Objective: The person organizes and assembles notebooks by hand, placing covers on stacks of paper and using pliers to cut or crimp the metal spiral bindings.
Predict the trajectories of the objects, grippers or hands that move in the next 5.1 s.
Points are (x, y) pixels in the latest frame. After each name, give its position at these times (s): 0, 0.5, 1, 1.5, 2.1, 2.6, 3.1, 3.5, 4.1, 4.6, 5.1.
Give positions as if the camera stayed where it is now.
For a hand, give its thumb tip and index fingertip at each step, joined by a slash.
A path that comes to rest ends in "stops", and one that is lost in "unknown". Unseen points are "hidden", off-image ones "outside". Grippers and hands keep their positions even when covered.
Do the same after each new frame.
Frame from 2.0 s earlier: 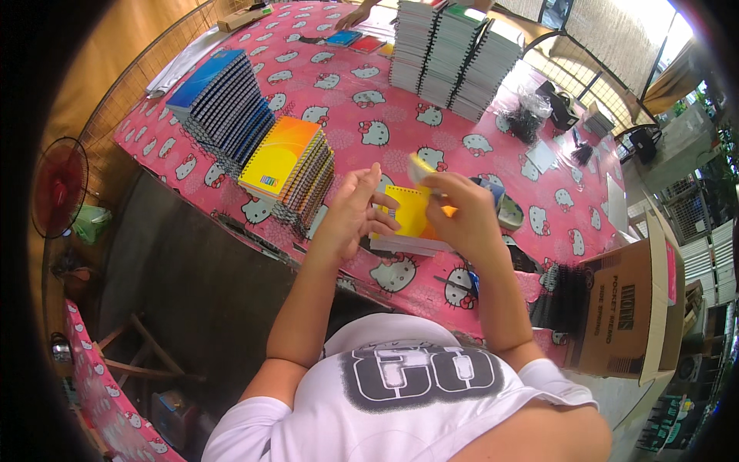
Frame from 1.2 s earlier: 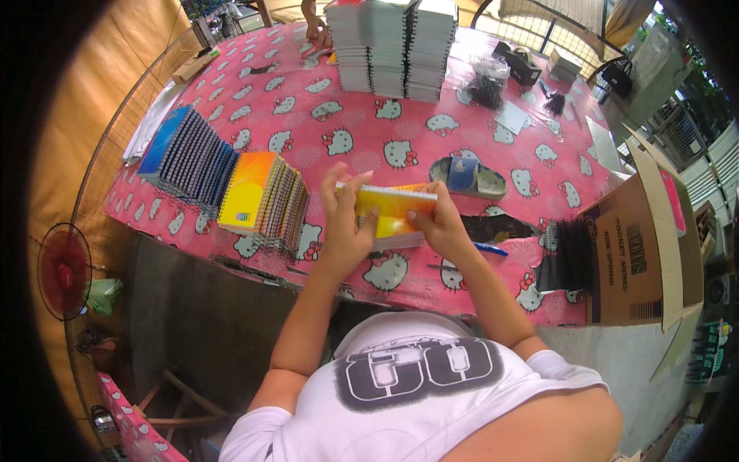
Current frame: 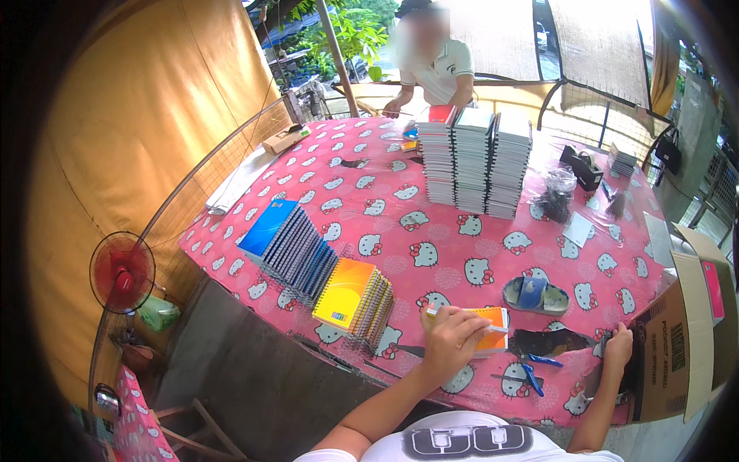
yellow-orange notebook: (466, 327) (469, 327) (466, 324) (467, 324) (471, 325) (468, 327) (468, 326) (467, 327) (483, 321) (483, 322) (482, 327)
blue slide sandal: (536, 296) (536, 296) (536, 296) (536, 296) (536, 296) (536, 296) (536, 296) (536, 296) (564, 303) (507, 280) (536, 300)
black spiral binding coil: (612, 330) (511, 317) (506, 325) (501, 319) (506, 326) (500, 325) (497, 326) (492, 327) (509, 322) (492, 311) (488, 316)
left hand: (483, 331)/(485, 320) (490, 334)/(485, 318) (490, 333)/(487, 316) (487, 330)/(487, 316) (481, 331)/(486, 318) (478, 333)/(496, 312) (481, 328)/(485, 310) (473, 329)/(478, 312) (488, 325)/(484, 309) (462, 311)/(459, 296) (459, 314)/(457, 298)
right hand: (615, 330)/(617, 332) (514, 317)/(513, 314) (506, 328)/(509, 323) (504, 330)/(505, 319) (501, 329)/(509, 314) (498, 326)/(505, 319) (498, 327)/(504, 322) (529, 298)/(534, 285) (545, 302)/(549, 274) (526, 288)/(519, 266) (555, 310)/(556, 288)

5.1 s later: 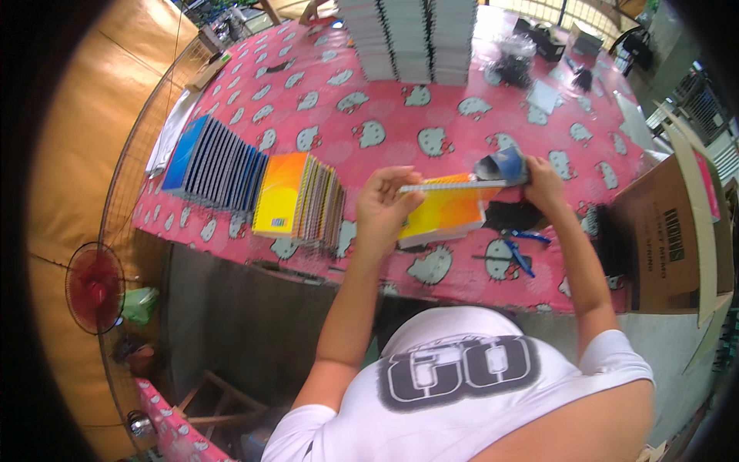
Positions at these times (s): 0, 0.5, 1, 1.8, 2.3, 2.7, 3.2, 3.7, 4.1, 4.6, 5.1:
yellow-orange notebook: (448, 199) (450, 180) (442, 159) (424, 176) (317, 220) (280, 195) (273, 199) stops
yellow-orange notebook: (439, 215) (439, 215) (439, 215) (439, 215) (439, 215) (439, 215) (439, 215) (434, 207) (434, 206) (419, 182) (446, 189)
blue-handled cutting pliers: (517, 244) (515, 239) (467, 212) (515, 251) (520, 263) stops
black spiral binding coil: (453, 185) (455, 159) (448, 151) (426, 160) (342, 187) (303, 201) (292, 200) stops
left hand: (417, 189)/(411, 171) (424, 173)/(412, 164) (433, 188)/(419, 176) (404, 182)/(387, 177) (291, 208)/(276, 199) (239, 230)/(254, 209) (220, 263)/(212, 258) (308, 211)/(282, 190) (300, 207)/(285, 186) (361, 193)/(369, 187) (415, 198)/(406, 160)
right hand: (530, 181)/(527, 156) (508, 254)/(516, 230) (462, 235)/(475, 194) (509, 259)/(517, 243) (343, 202)/(299, 177) (293, 164)/(295, 149) (390, 245)/(369, 214) (424, 239)/(402, 227) (412, 227)/(407, 222) (420, 183)/(401, 170) (467, 199)/(471, 172)

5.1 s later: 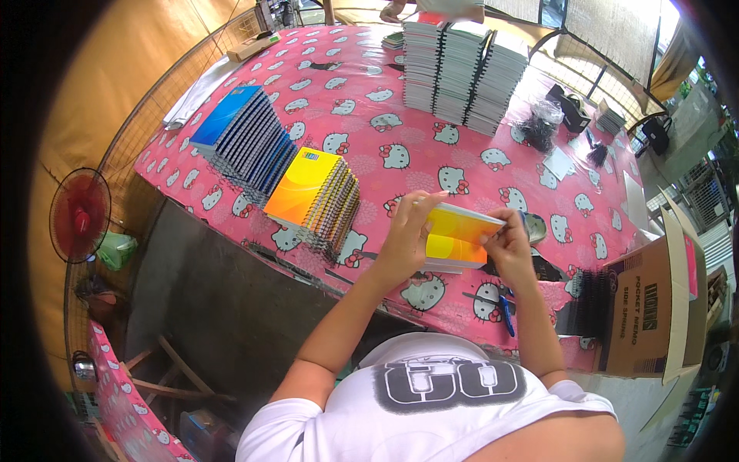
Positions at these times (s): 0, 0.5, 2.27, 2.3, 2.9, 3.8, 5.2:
blue slide sandal: (525, 228) (525, 228) (525, 228) (525, 228) (525, 228) (518, 232) (478, 186)
black spiral binding coil: hidden hidden (491, 235) (491, 235) (488, 228) (485, 239) (467, 224)
left hand: (433, 225)/(437, 189) (469, 237)/(469, 217) (471, 235)/(471, 225) (471, 235)/(472, 225) (465, 233)/(481, 222) (466, 237)/(470, 226) (428, 217)/(429, 196)
right hand: (477, 239)/(486, 215) (461, 250)/(469, 231) (494, 235)/(495, 230) (493, 238)/(494, 232) (492, 236)/(498, 222) (523, 224)/(527, 217) (498, 198)/(492, 169)

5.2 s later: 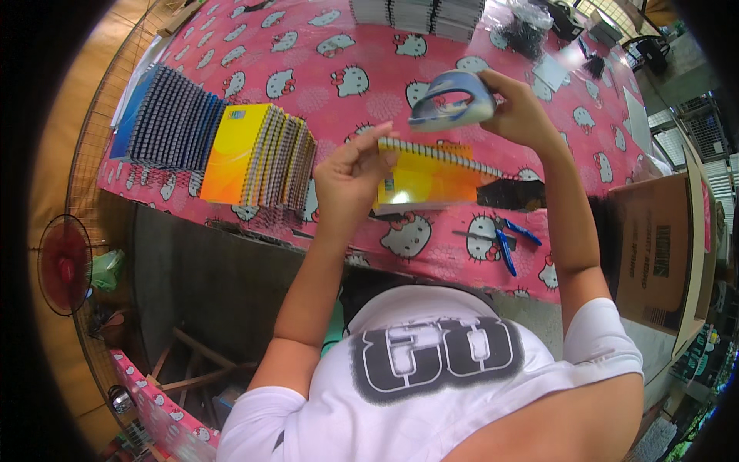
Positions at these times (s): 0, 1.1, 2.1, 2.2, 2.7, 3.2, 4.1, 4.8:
yellow-orange notebook: (436, 171) (434, 166) (420, 149) (415, 153) (232, 152) stops
yellow-orange notebook: (425, 188) (425, 188) (425, 188) (425, 188) (425, 188) (421, 183) (409, 175) (427, 174)
blue slide sandal: (454, 104) (510, 142) stops
blue-handled cutting pliers: (510, 238) (510, 238) (435, 231) (421, 245) (491, 242) (495, 249) stops
black spiral binding coil: (445, 156) (437, 150) (430, 152) (422, 155) (208, 152) stops
left hand: (393, 155)/(389, 128) (398, 160)/(393, 140) (396, 181)/(388, 177) (384, 190)/(367, 190) (205, 170)/(204, 174) (200, 167)/(197, 156) (393, 156)/(380, 115) (445, 168)/(444, 156)
right hand: (481, 116)/(469, 81) (484, 174)/(501, 131) (459, 254)/(435, 224) (464, 243)/(423, 245) (495, 255)/(507, 231) (391, 199)/(379, 188) (466, 170)/(475, 132) (510, 173)/(518, 164)

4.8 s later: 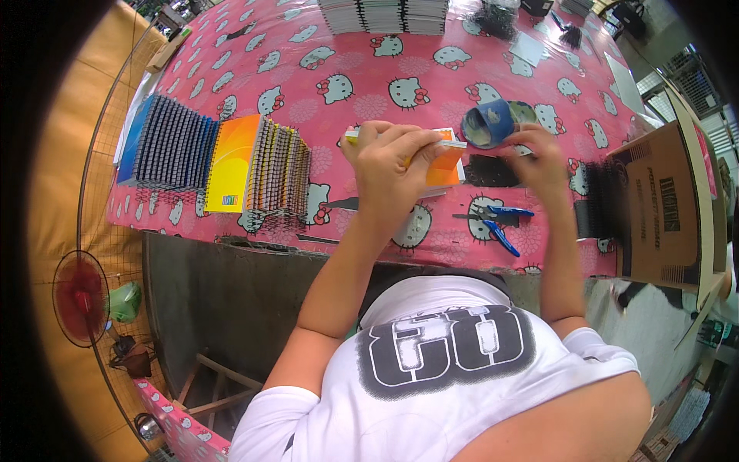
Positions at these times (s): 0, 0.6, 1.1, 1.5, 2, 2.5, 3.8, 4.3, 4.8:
yellow-orange notebook: (410, 147) (420, 148) (420, 149) (417, 151) (410, 155) (431, 149) (437, 153) (424, 148) (431, 148)
blue slide sandal: (499, 122) (499, 122) (499, 122) (499, 122) (499, 122) (508, 94) (512, 127) (519, 139) (519, 139)
blue-handled cutting pliers: (500, 222) (500, 222) (500, 222) (500, 222) (500, 222) (500, 222) (500, 222) (504, 213) (471, 209)
black spiral binding coil: (506, 150) (479, 154) (474, 152) (467, 150) (450, 155) (461, 146) (447, 137) (457, 150) (452, 149)
left hand: (436, 149)/(434, 137) (442, 154)/(433, 140) (441, 155)/(433, 135) (433, 160)/(431, 140) (428, 162)/(429, 144) (448, 155)/(440, 134) (407, 137)/(398, 118) (427, 193)/(434, 177) (441, 189)/(432, 172)
right hand: (506, 150)/(512, 140) (483, 161)/(483, 140) (469, 151)/(469, 141) (458, 152)/(470, 136) (454, 153)/(457, 147) (509, 117)/(519, 89) (531, 142)/(533, 110) (502, 228)/(509, 201) (474, 225)/(478, 191)

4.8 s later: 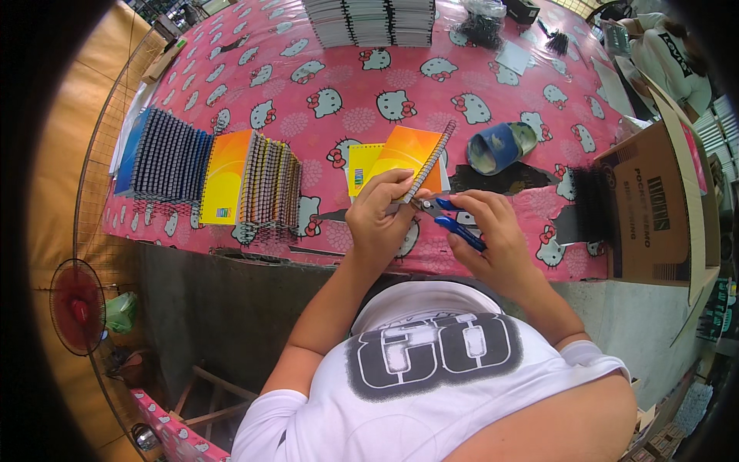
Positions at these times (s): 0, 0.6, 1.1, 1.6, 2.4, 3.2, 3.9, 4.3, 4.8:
yellow-orange notebook: (411, 161) (398, 154) (230, 183) (222, 179) stops
yellow-orange notebook: (387, 170) (387, 170) (387, 170) (387, 170) (398, 180) (401, 169) (398, 159) (394, 164) (397, 166)
blue-handled cutting pliers: (451, 218) (491, 234) stops
black spiral binding coil: (432, 161) (415, 141) (256, 180) (242, 177) stops
black spiral binding coil: hidden hidden hidden hidden hidden hidden (582, 195) (563, 171) (462, 155)
left hand: (423, 200)/(413, 184) (397, 179)/(396, 164) (176, 230)/(193, 193) (160, 267)/(153, 253) (289, 176)/(285, 156) (375, 166)/(370, 143) (424, 153)/(419, 146) (424, 162)/(416, 153) (423, 163)/(417, 156)
right hand: (456, 233)/(459, 200) (467, 208)/(476, 167) (242, 141)/(242, 126) (366, 219)/(350, 208) (376, 193)/(364, 191) (414, 166)/(424, 149) (575, 193)/(586, 194) (559, 171)/(559, 160) (470, 166)/(464, 148)

